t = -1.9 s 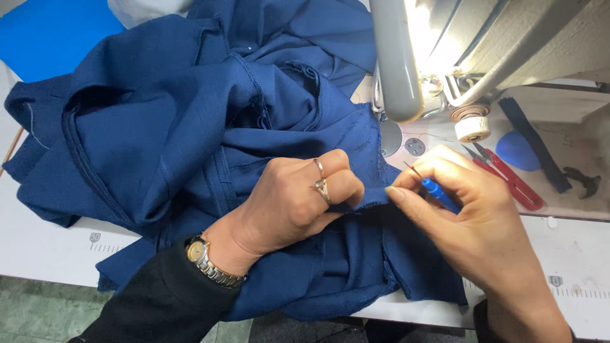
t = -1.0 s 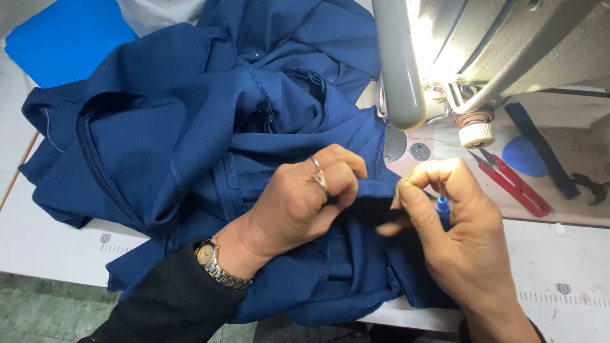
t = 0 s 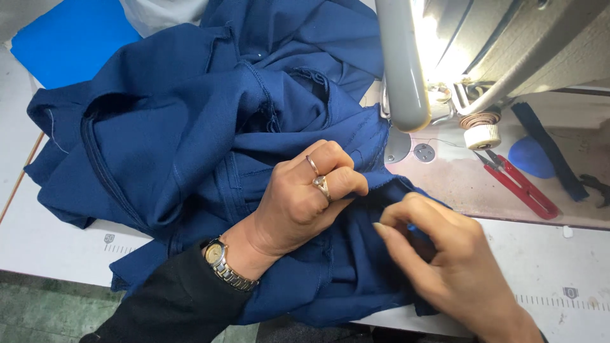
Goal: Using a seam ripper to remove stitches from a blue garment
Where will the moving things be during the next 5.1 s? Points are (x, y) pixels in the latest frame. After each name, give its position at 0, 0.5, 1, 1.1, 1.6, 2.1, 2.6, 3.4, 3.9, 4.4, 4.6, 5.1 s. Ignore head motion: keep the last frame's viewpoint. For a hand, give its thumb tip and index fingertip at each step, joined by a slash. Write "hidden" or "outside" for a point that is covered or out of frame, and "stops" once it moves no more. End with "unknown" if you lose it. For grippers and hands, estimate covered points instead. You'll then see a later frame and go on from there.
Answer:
blue-handled seam ripper: (416, 232) (429, 230) (424, 234) (424, 234) (423, 235) (419, 231) stops
left hand: (361, 174)/(364, 187) (358, 183)/(359, 194) (358, 181)/(353, 196) (358, 179)/(352, 196) (357, 179)/(352, 198) (354, 182)/(349, 201) stops
right hand: (381, 231)/(389, 237) (405, 211)/(390, 180) (398, 216)/(387, 182) (397, 216)/(387, 182) (394, 215)/(385, 183) (390, 214)/(379, 186) (390, 213)/(378, 189) (388, 212)/(379, 187) stops

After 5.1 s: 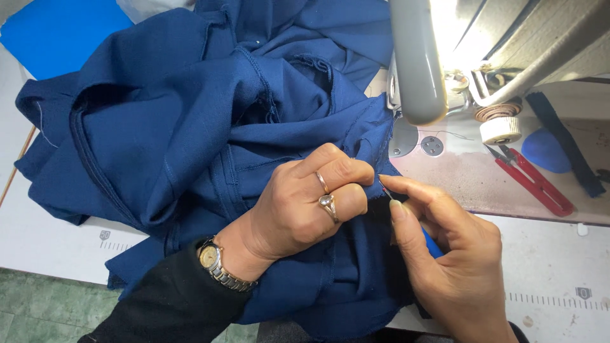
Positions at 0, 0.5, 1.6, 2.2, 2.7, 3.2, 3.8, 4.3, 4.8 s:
blue-handled seam ripper: (423, 233) (418, 229) (429, 218) (452, 208) (441, 221) (499, 217) (464, 198) (422, 228) (420, 226)
navy blue garment: (236, 153) (237, 154) (231, 164) (229, 161) (233, 160) (230, 164) stops
left hand: (358, 186)/(353, 203) (361, 187)/(355, 205) (358, 173)/(355, 199) (345, 191)/(350, 200) (397, 214)/(377, 231) (362, 192)/(361, 217) (374, 175)/(365, 197) (363, 165)/(325, 194) (364, 166)/(320, 190)
right hand: (394, 212)/(386, 181) (389, 208)/(383, 177) (375, 220)/(387, 205) (401, 203)/(417, 210) (416, 212)/(420, 218) (462, 205)/(466, 219) (424, 191)/(421, 169) (393, 206)/(386, 177) (391, 204)/(386, 177)

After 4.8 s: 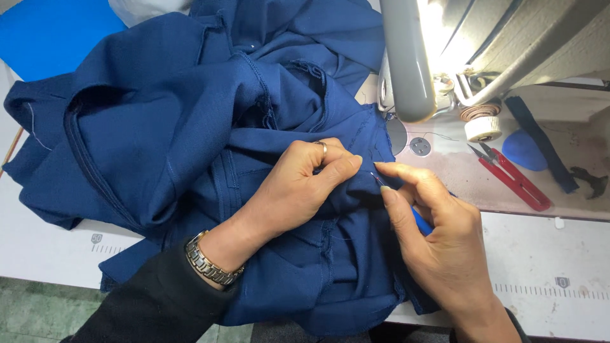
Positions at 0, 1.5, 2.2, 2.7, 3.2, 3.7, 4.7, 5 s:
blue-handled seam ripper: (413, 213) (416, 212) (416, 213) (416, 212) (415, 212) (417, 192) (408, 184) (473, 185)
left hand: (360, 159)/(319, 182) (361, 161)/(323, 185) (359, 161)/(325, 186) (360, 162)/(323, 187) (360, 159)/(323, 185) (360, 161)/(322, 185) (363, 167)/(330, 193) (355, 154)/(313, 175)
right hand: (386, 194)/(380, 169) (389, 190)/(383, 168) (388, 193)/(383, 168) (389, 190)/(384, 167) (389, 188)/(383, 165) (385, 179)/(396, 171) (378, 178)/(389, 184) (432, 174)/(442, 183)

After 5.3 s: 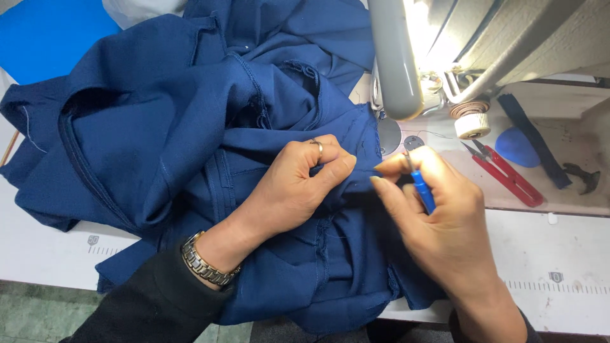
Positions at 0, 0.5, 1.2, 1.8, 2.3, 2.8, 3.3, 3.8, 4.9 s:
blue-handled seam ripper: (421, 187) (461, 175) (450, 187) (447, 201) (455, 197) (461, 179) (431, 212) (424, 214) (422, 213)
left hand: (354, 158)/(326, 186) (349, 150)/(312, 173) (366, 170)/(364, 181) (362, 164)/(366, 174) (340, 164)/(344, 175) (378, 166)/(369, 189) (365, 158)/(365, 181) (365, 159)/(378, 178) (371, 166)/(376, 178)
right hand: (379, 181)/(383, 174) (429, 162)/(437, 170) (418, 172)/(407, 182) (402, 191)/(401, 197) (417, 184)/(409, 200) (428, 165)/(415, 151) (405, 192)/(399, 166) (395, 194)/(393, 166) (394, 191)/(387, 164)

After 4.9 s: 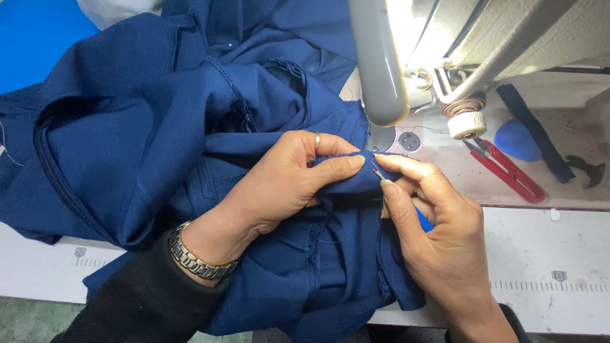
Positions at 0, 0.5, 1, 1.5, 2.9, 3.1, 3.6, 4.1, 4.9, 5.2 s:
blue-handled seam ripper: (416, 211) (415, 210) (410, 209) (450, 185) (504, 195) (457, 192) (431, 218) (429, 216) (438, 200) (485, 187)
left hand: (362, 163)/(368, 174) (362, 162)/(369, 175) (367, 168)/(372, 175) (366, 159)/(365, 185) (361, 172)/(361, 185) (376, 185)/(370, 170) (372, 172)/(360, 182) (371, 171)/(364, 187) (373, 176)/(363, 189) (372, 178)/(362, 190)
right hand: (386, 188)/(379, 160) (387, 188)/(379, 161) (382, 187)/(377, 163) (420, 167)/(426, 154) (469, 180)/(466, 182) (421, 190)/(417, 178) (397, 199)/(388, 170) (395, 197)/(388, 169) (391, 188)/(396, 186) (441, 169)/(451, 185)

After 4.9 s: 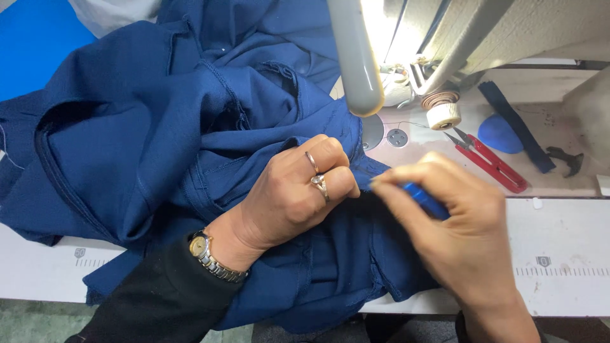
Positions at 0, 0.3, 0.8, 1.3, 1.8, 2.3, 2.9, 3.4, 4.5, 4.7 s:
blue-handled seam ripper: (419, 196) (464, 183) (449, 198) (420, 219) (414, 216) (414, 216) (412, 214) stops
left hand: (357, 175)/(348, 188) (356, 177)/(347, 189) (344, 163)/(346, 184) (353, 165)/(348, 180) (352, 166)/(346, 184) (355, 168)/(346, 183) stops
right hand: (376, 187)/(380, 184) (423, 168)/(433, 183) (416, 183)/(418, 190) (390, 200)/(385, 166) (385, 199)/(381, 165) (383, 199)/(379, 166) (383, 196)/(377, 167) (383, 197)/(378, 164) (380, 199)/(374, 166) (378, 200)/(374, 166)

